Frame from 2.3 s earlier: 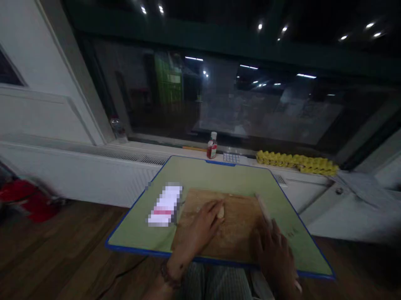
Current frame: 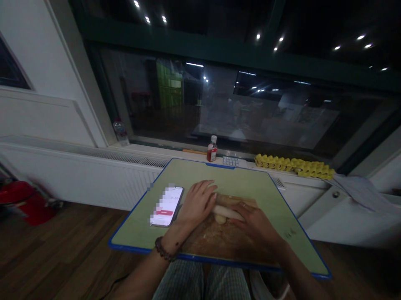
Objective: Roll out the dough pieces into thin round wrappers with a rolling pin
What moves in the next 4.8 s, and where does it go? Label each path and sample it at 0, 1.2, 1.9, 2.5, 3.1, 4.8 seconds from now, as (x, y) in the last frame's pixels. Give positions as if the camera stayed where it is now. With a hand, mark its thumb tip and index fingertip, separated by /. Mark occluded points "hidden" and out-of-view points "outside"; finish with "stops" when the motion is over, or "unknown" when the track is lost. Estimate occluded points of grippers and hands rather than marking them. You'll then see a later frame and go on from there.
wooden rolling pin: (224, 212) (221, 211) (221, 212) (221, 211) (220, 211) (217, 219)
left hand: (214, 195)/(218, 190) (212, 195)/(214, 188) (217, 202)/(217, 196) (210, 200)/(213, 191) (210, 197)/(208, 191) (202, 224)/(206, 208)
right hand: (231, 219)/(228, 209) (233, 200)/(227, 192) (228, 211)/(225, 203) (227, 215)/(225, 206) (233, 204)/(226, 199) (233, 227)/(233, 214)

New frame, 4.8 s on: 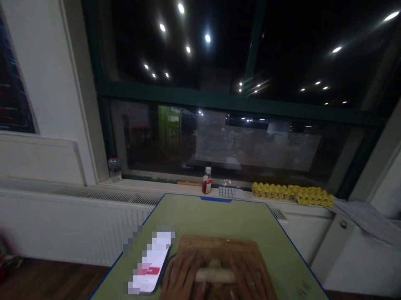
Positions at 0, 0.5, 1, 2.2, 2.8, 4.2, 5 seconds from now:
wooden rolling pin: (216, 275) (215, 263) (218, 264) (221, 258) (219, 271) (243, 247) (243, 248)
left hand: (197, 285)/(202, 260) (204, 264)/(205, 247) (203, 238)/(202, 231) (206, 231)/(206, 220) (209, 249)/(208, 238) (226, 279)/(216, 264) (218, 264)/(221, 259)
right hand: (236, 285)/(234, 266) (229, 266)/(223, 251) (237, 244)/(230, 239) (236, 244)/(228, 236) (233, 261)/(229, 245) (248, 271)/(246, 256) (249, 271)/(246, 256)

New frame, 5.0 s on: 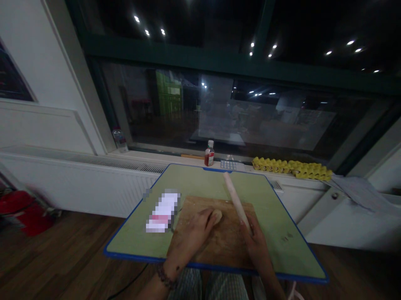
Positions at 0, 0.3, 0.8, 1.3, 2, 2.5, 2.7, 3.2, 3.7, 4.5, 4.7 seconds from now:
pale dough piece: (216, 217) (219, 216) (216, 220) (216, 225) (218, 224) (220, 227) (220, 227) (218, 227) stops
wooden rolling pin: (238, 207) (238, 206) (238, 207) (237, 207) (240, 204) (242, 204) (241, 205) (239, 206) (226, 214) (218, 219) (218, 221)
left hand: (216, 216)/(219, 213) (218, 211)/(218, 206) (217, 217)/(217, 216) (215, 229)/(215, 217) (226, 226)/(221, 219) (220, 219)/(222, 220) (221, 220)/(222, 212) (218, 218)/(216, 222) (207, 209)/(207, 208) (207, 203)/(207, 201) (207, 206)/(208, 198)
right hand: (242, 222)/(241, 213) (242, 223)/(241, 213) (242, 223)/(240, 213) (241, 224)/(240, 214) (245, 219)/(244, 210) (246, 223)/(246, 212) (245, 223)/(246, 213) (243, 224)/(245, 213) (238, 226)/(234, 215) (235, 213)/(229, 204) (236, 215)/(230, 205)

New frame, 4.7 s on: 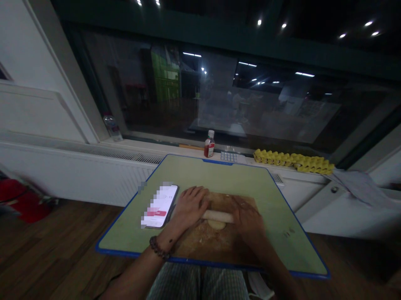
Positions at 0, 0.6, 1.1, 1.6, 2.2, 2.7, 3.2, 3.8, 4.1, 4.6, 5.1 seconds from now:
right hand: (237, 210)/(230, 199) (236, 215)/(229, 206) (235, 209)/(229, 199) (236, 209)/(228, 201) (228, 218)/(226, 208) (232, 212)/(227, 210) (231, 213)/(226, 207) (224, 204)/(218, 198) (223, 206)/(216, 199) (220, 205)/(214, 198) (226, 213)/(221, 204)

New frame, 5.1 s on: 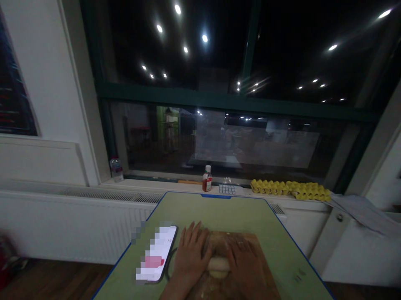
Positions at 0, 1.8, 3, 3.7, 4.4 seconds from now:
pale dough piece: (218, 271) (218, 271) (218, 271) (218, 271) (223, 263)
wooden rolling pin: (219, 263) (219, 266) (218, 264) (226, 236) (238, 232)
left hand: (208, 247)/(208, 233) (212, 253)/(214, 240) (210, 253)/(214, 240) (210, 265)/(214, 239) (223, 269)/(230, 263)
right hand: (231, 257)/(224, 245) (225, 257)/(220, 245) (229, 263)/(223, 248) (239, 252)/(233, 241) (250, 247)/(243, 244)

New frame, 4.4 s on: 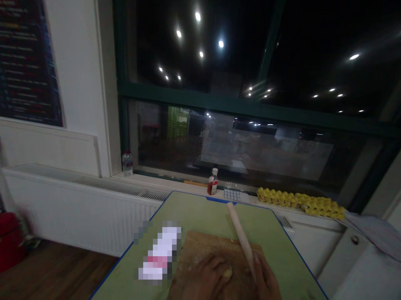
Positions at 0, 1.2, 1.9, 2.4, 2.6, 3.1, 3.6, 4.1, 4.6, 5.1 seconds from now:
wooden rolling pin: (243, 241) (245, 245) (233, 250) (223, 264) (223, 263) (222, 263) (222, 263) (225, 276) (223, 256) (226, 275)
left hand: (226, 278)/(234, 272) (224, 286)/(225, 253) (211, 256)/(210, 247) (210, 246)/(210, 240) (212, 242)/(210, 236) (211, 239)/(210, 236) (212, 238)/(211, 238) (212, 257)/(216, 248) (210, 234)/(211, 223) (213, 257)/(219, 242)
right hand: (255, 259)/(247, 254) (256, 260)/(249, 263) (244, 267)/(242, 257) (243, 257)/(234, 247) (243, 254)/(234, 245) (241, 252)/(234, 245) (240, 253)/(234, 246) (241, 268)/(234, 254) (239, 247)/(233, 234) (245, 274)/(234, 255)

